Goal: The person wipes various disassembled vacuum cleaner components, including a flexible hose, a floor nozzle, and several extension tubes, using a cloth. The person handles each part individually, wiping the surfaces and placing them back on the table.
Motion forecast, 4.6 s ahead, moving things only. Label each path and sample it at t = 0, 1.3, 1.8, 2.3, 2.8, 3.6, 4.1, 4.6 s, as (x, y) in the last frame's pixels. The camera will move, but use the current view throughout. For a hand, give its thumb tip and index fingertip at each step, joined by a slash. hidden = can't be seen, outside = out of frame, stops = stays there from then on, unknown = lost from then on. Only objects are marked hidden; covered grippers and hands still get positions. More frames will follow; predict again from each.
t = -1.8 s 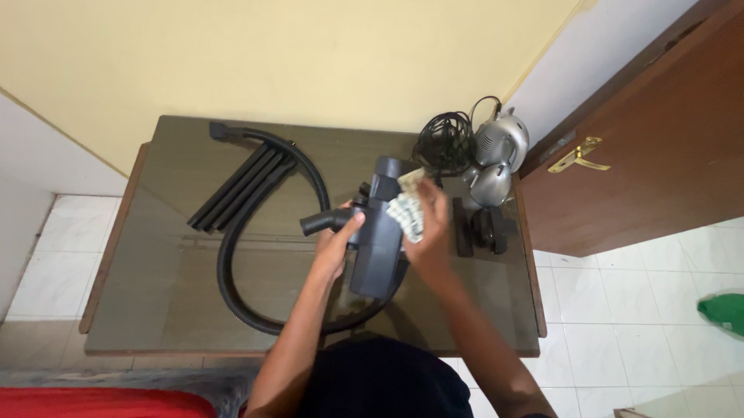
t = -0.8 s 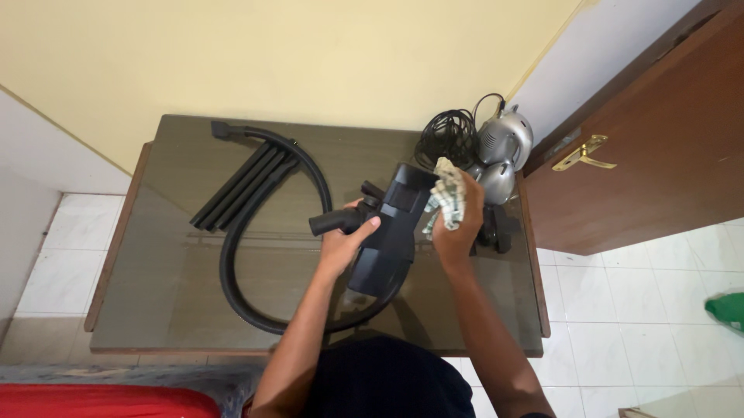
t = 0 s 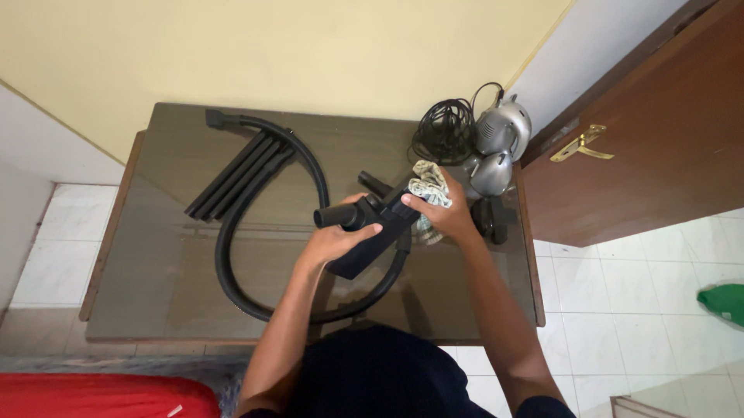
black vacuum floor nozzle: (378, 224) (364, 200) (363, 201) (372, 201) (378, 214) (402, 196) (395, 199) (370, 198)
green and white checked cloth: (429, 189) (379, 222) (370, 236) (383, 223) (406, 220) (445, 208) (453, 211) (428, 225)
left hand: (380, 227)/(369, 196) (353, 195)/(335, 182) (349, 191)/(340, 184) (363, 195)/(351, 186) (373, 204)/(360, 190) (369, 232)/(356, 187) (371, 221)/(380, 201) (358, 203)/(353, 191)
right hand: (407, 197)/(416, 170) (379, 237)/(383, 198) (369, 252)/(370, 212) (376, 232)/(386, 194) (399, 211)/(401, 205) (442, 187)/(450, 177) (457, 192)/(443, 178) (429, 196)/(424, 188)

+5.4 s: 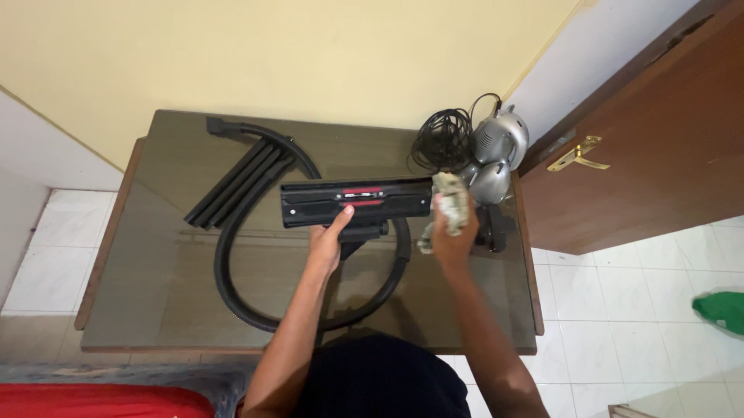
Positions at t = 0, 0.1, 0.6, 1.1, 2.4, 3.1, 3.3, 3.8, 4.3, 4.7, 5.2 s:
black vacuum floor nozzle: (358, 206) (366, 208) (366, 224) (367, 225) (350, 190) (355, 197) (362, 198) (368, 206) (402, 198) (410, 206) (387, 216)
green and white checked cloth: (448, 207) (423, 207) (394, 223) (377, 221) (392, 210) (398, 218) (392, 217) (366, 216) (433, 210) (462, 220) (478, 212)
left hand: (348, 211)/(344, 199) (357, 213)/(351, 201) (368, 224)/(368, 213) (370, 232)/(372, 222) (288, 193)/(321, 178) (294, 197)/(329, 190) (313, 202)/(345, 196) (309, 214)/(358, 202) (378, 210)/(359, 187) (356, 210)/(355, 204) (326, 197)/(339, 204)
right hand: (439, 199)/(452, 180) (415, 213)/(426, 183) (375, 229)/(371, 197) (377, 238)/(368, 206) (385, 224)/(392, 194) (395, 226)/(398, 201) (380, 237)/(384, 202) (348, 233)/(362, 192) (407, 196)/(415, 198) (446, 199)/(450, 191) (484, 199)/(486, 194)

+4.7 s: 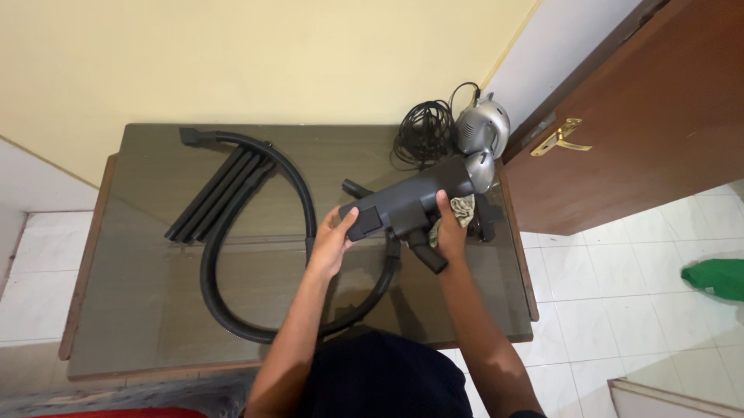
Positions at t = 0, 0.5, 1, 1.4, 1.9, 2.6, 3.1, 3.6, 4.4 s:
black vacuum floor nozzle: (406, 203) (384, 215) (398, 232) (368, 237) (395, 231) (437, 247) (458, 237) (479, 259) (507, 266)
green and white checked cloth: (458, 214) (473, 204) (381, 222) (402, 229) (430, 263) (464, 279) (526, 296) (521, 296) (537, 280)
left hand: (353, 212)/(350, 206) (321, 202)/(334, 208) (346, 210)/(355, 215) (327, 205)/(328, 206) (368, 215)/(364, 208) (398, 244)/(401, 250) (412, 238)/(417, 251) (444, 258)/(447, 268) (474, 269)/(475, 278)
right hand: (441, 194)/(444, 185) (478, 190)/(480, 186) (354, 231)/(363, 201) (384, 232)/(396, 226) (415, 246)/(415, 251) (459, 258)/(459, 264) (548, 283)/(539, 280) (536, 281)/(530, 279) (548, 264)/(540, 266)

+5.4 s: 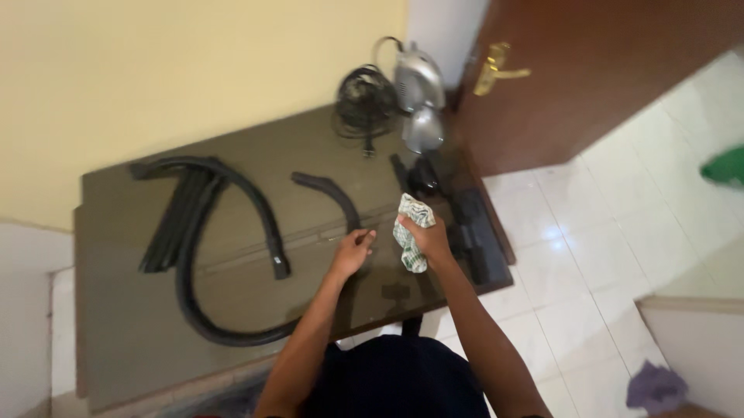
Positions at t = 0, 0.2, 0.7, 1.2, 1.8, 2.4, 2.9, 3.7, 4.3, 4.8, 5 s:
green and white checked cloth: (413, 231) (376, 232) (302, 249) (293, 240) (325, 267) (351, 243) (310, 235) (287, 250) (240, 232) stops
long black hose with handle: (209, 331) (209, 331) (209, 331) (209, 331) (209, 331) (247, 340) (241, 337) (211, 339) (181, 332) (156, 344) (145, 343)
short curved black hose attachment: (236, 176) (236, 176) (236, 176) (236, 176) (230, 174) (212, 176) (224, 199) (211, 212) (206, 237) stops
black extension tube: (165, 219) (165, 219) (165, 219) (165, 219) (165, 219) (165, 219) (165, 219) (165, 219) (131, 210) (148, 210) (131, 208)
left hand: (373, 233)/(369, 233) (332, 236)/(333, 235) (229, 288)/(226, 282) (219, 285)/(219, 282) (273, 240)/(260, 231) (239, 248)/(220, 235) (239, 290)/(222, 275) (163, 294)/(126, 274) (115, 214)/(101, 210) (124, 213)/(119, 206) (109, 212)/(101, 206)
right hand: (402, 218)/(404, 211) (364, 222)/(367, 213) (296, 250)/(294, 233) (286, 233)/(291, 226) (320, 254)/(324, 247) (333, 225)/(341, 229) (292, 221)/(297, 224) (275, 232)/(280, 236) (228, 215)/(237, 220) (221, 219)/(232, 227) (221, 218)/(236, 224)

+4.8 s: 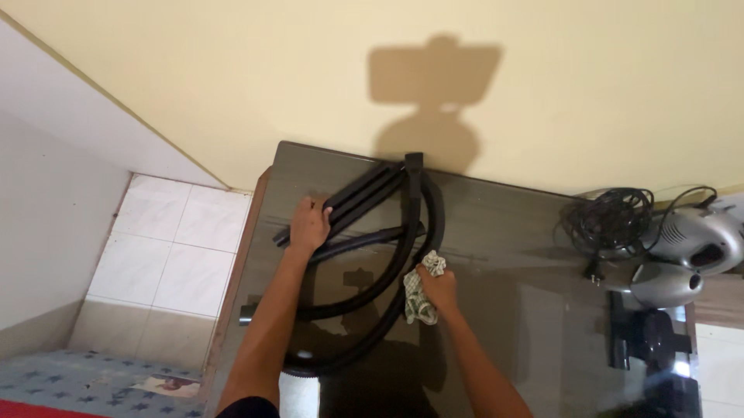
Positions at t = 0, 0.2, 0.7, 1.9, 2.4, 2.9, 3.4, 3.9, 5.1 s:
green and white checked cloth: (422, 288) (429, 288) (456, 287) (605, 366) (637, 329) (667, 338) (663, 320) (608, 362) (494, 328)
long black hose with handle: (300, 367) (292, 362) (282, 349) stops
black extension tube: (332, 202) (324, 196) (361, 220) (536, 349) (521, 325) (571, 351) (557, 326) (533, 280) (461, 292)
left hand: (329, 208)/(326, 197) (323, 206)/(317, 195) (357, 257)/(353, 241) (565, 412)/(564, 394) (547, 390)/(539, 368) outside/(622, 393) (588, 398)/(572, 366) (598, 366)/(571, 332) (492, 334)/(476, 321)
right hand: (420, 267)/(424, 278) (421, 267)/(429, 277) (461, 265)/(458, 261) (590, 368)/(608, 363) (691, 336)/(661, 306) (701, 324)/(662, 311) (685, 317)/(660, 294) (630, 354)/(594, 327) (509, 325)/(522, 306)

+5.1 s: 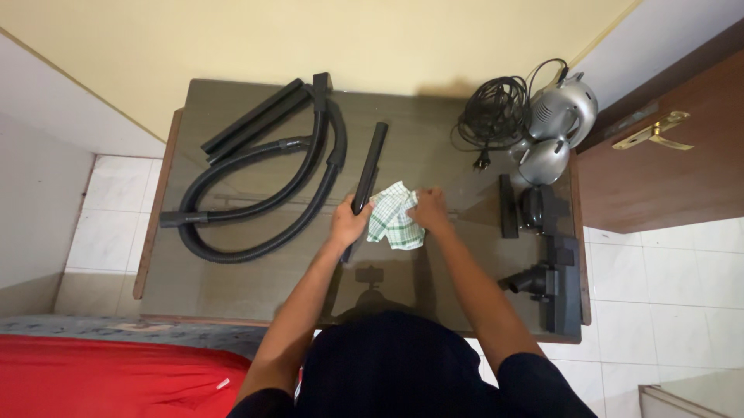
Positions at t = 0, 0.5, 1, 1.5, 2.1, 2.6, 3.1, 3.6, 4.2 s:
green and white checked cloth: (395, 216) (403, 187) (383, 216) (385, 224) (399, 205) (399, 218) (404, 228) (425, 240) (419, 224)
black extension tube: (364, 189) (358, 183) (344, 194) (368, 205) (359, 189) (392, 186) (378, 201) (401, 206) (407, 231)
left hand: (373, 204)/(363, 199) (367, 197)/(358, 189) (357, 207)/(342, 206) (369, 227)/(358, 212) (368, 205)/(359, 203) (393, 205)/(384, 187) (396, 213)/(394, 208) (416, 221)/(404, 217) (412, 259)/(399, 246)
right hand: (407, 211)/(417, 193) (412, 195)/(417, 182) (376, 225)/(380, 218) (389, 203)/(402, 192) (406, 232)/(399, 221) (406, 210)/(407, 185) (402, 219)/(406, 207) (441, 224)/(417, 222) (400, 250)/(400, 213)

